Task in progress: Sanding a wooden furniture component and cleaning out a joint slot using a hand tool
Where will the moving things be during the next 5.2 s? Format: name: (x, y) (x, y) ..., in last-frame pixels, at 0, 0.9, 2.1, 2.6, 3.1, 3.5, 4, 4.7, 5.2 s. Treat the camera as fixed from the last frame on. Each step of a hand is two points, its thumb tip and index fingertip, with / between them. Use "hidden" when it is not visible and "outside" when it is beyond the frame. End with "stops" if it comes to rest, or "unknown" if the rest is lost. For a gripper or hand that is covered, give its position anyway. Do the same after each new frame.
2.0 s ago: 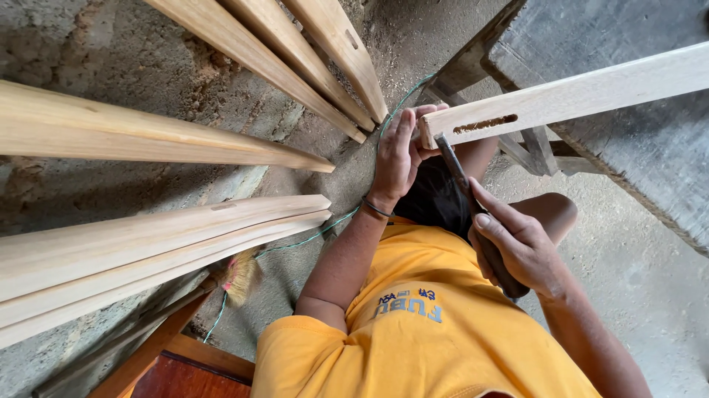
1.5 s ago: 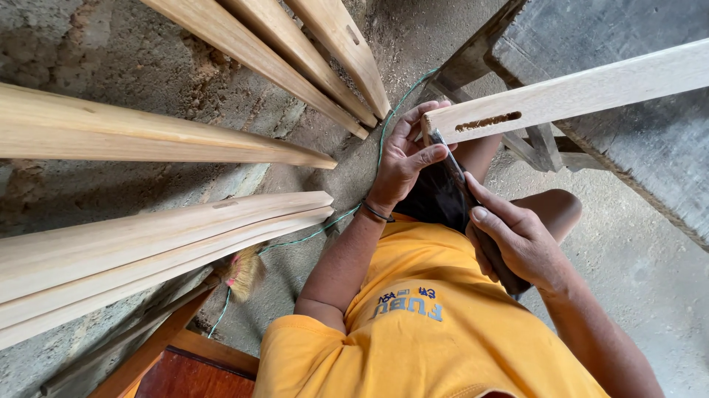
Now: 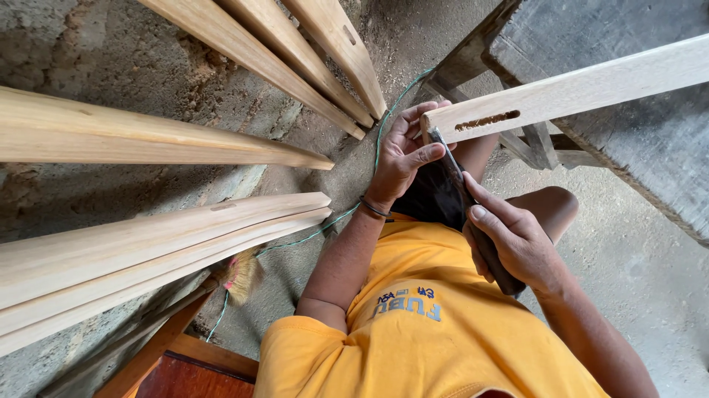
dark-handled chisel: (474, 211) (470, 195) (444, 216) (438, 211) (439, 204) (438, 211) (438, 205) (452, 214) (448, 212)
pale wooden plank with a slot: (568, 92) (571, 89) (555, 99) (553, 96) (563, 94) (553, 97) stops
left hand: (442, 148)/(431, 106) (434, 127)/(430, 106) (433, 155)/(431, 106) (428, 146)/(426, 106) (427, 137)/(427, 105) (429, 141)/(428, 102) (427, 135)/(427, 103) (407, 114)/(429, 112) (434, 147)/(428, 109)
right hand: (476, 216)/(458, 184) (470, 197)/(454, 164) (442, 226)/(437, 184) (436, 220)/(431, 179) (437, 215)/(433, 174) (436, 216)/(432, 178) (435, 214)/(432, 175) (452, 221)/(448, 181) (449, 221)/(440, 184)

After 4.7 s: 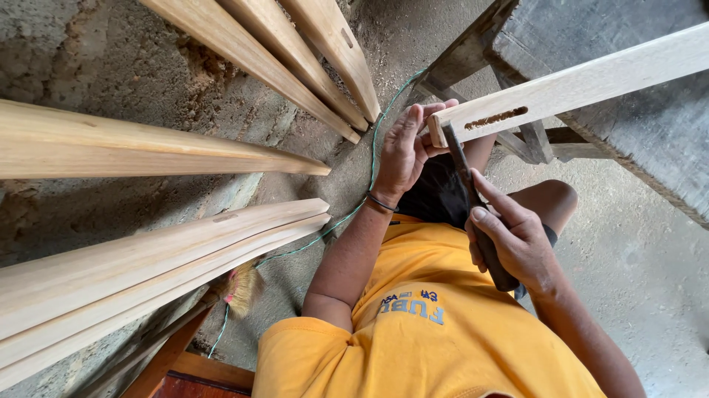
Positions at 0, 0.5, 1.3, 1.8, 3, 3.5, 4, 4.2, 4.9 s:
dark-handled chisel: (476, 207) (471, 205) (473, 204) (464, 203) (483, 207) (481, 202) (481, 202) (481, 196) (499, 219)
left hand: (420, 109)/(442, 106) (451, 141)/(441, 103) (447, 139)/(441, 105) (442, 136)/(441, 105) (462, 146)/(448, 103) (458, 143)/(447, 106) (456, 140)/(446, 107) (453, 134)/(446, 106) (458, 165)/(444, 106)
right hand: (477, 214)/(470, 174) (473, 214)/(461, 177) (473, 212)/(464, 174) (461, 211)/(455, 172) (483, 211)/(471, 176) (479, 209)/(468, 172) (479, 208)/(468, 172) (480, 202)/(468, 166) (496, 222)/(487, 181)

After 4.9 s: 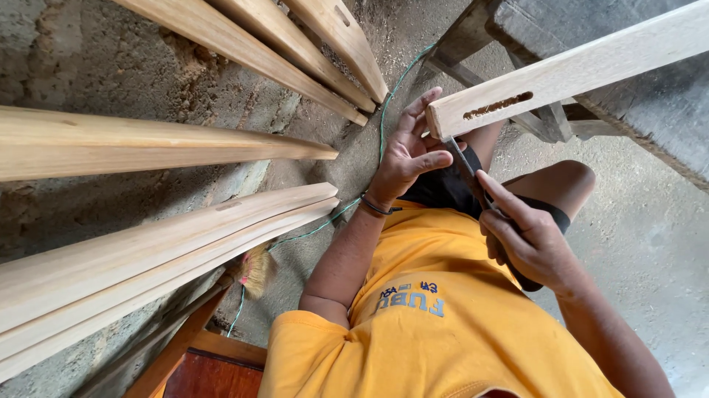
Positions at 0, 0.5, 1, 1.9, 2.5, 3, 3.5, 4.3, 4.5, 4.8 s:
dark-handled chisel: (491, 212) (485, 213) (477, 215) (474, 214) (471, 214) (469, 212) (465, 209) (460, 206) (458, 205) (454, 205)
left hand: (447, 156)/(434, 92) (455, 159)/(434, 90) (449, 156)/(432, 93) (445, 157)/(432, 90) (445, 156)/(432, 92) (444, 149)/(432, 91) (441, 144)/(431, 91) (438, 140)/(431, 88) stops
right hand: (488, 215)/(479, 173) (480, 217)/(471, 176) (472, 220)/(465, 174) (468, 220)/(459, 176) (463, 219)/(455, 172) (461, 214)/(454, 168) (459, 209)/(451, 162) (456, 209)/(450, 160) stops

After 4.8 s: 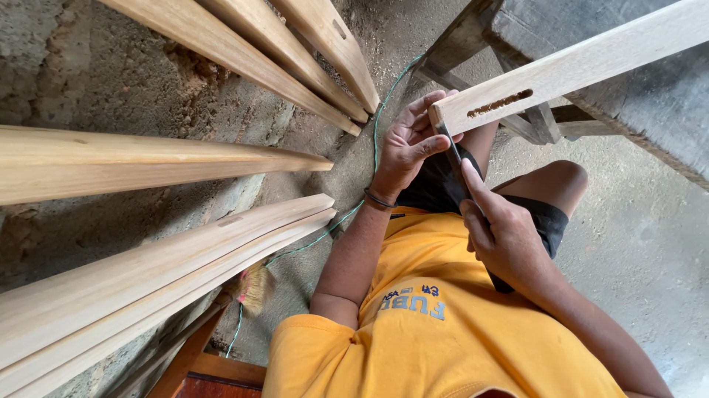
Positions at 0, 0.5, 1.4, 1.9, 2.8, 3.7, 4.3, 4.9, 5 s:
dark-handled chisel: (472, 206) (471, 202) (467, 192) (482, 218) (480, 212) (498, 212) (493, 215) stops
left hand: (447, 140)/(439, 93) (446, 135)/(438, 94) (437, 121)/(438, 95) (435, 141)/(439, 96) (454, 148)/(441, 96) (450, 141)/(439, 94) (453, 155)/(440, 94) stops
right hand: (469, 209)/(462, 161) (465, 206)/(461, 156) (462, 194)/(455, 145) (477, 217)/(470, 170) (474, 211)/(464, 166) (492, 210)/(480, 168) (486, 213)/(472, 178) stops

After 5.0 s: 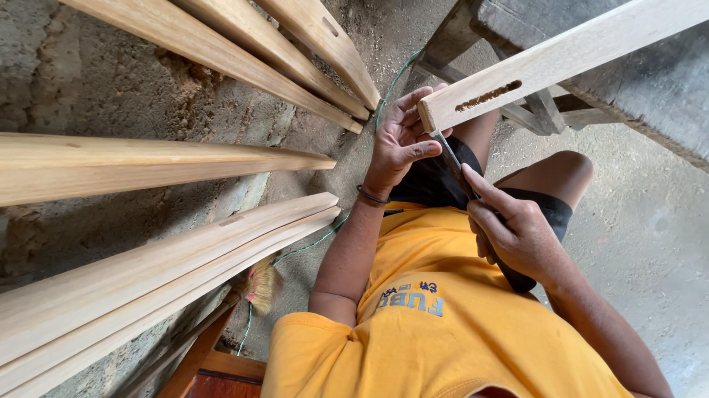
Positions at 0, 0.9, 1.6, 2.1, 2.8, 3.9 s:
dark-handled chisel: (481, 210) (479, 209) (473, 192) (481, 213) (481, 213) (491, 201)
left hand: (442, 148)/(427, 89) (440, 145)/(429, 92) (427, 124)/(426, 92) (440, 152)/(427, 90) (443, 152)/(428, 90) (433, 125)/(424, 89)
right hand: (474, 208)/(458, 170) (473, 206)/(457, 171) (469, 191)/(455, 151) (476, 212)/(460, 177) (476, 211)/(458, 175) (485, 199)/(471, 158)

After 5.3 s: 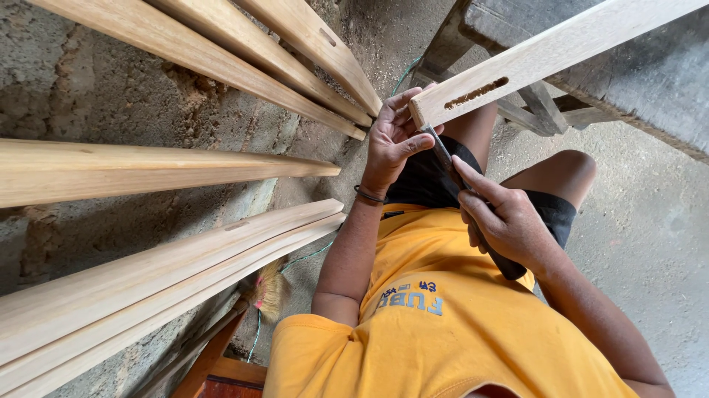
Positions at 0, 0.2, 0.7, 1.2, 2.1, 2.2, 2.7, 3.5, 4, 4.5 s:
left hand: (435, 142)/(417, 90) (435, 142)/(417, 92) (437, 148)/(416, 90) (438, 147)/(417, 91) (432, 130)/(417, 92) (423, 125)/(415, 93) (437, 145)/(418, 90) stops
right hand: (466, 198)/(449, 165) (466, 199)/(449, 165) (469, 203)/(453, 170) (471, 203)/(455, 170) (473, 188)/(454, 154) (475, 188)/(457, 153) (472, 199)/(455, 166) stops

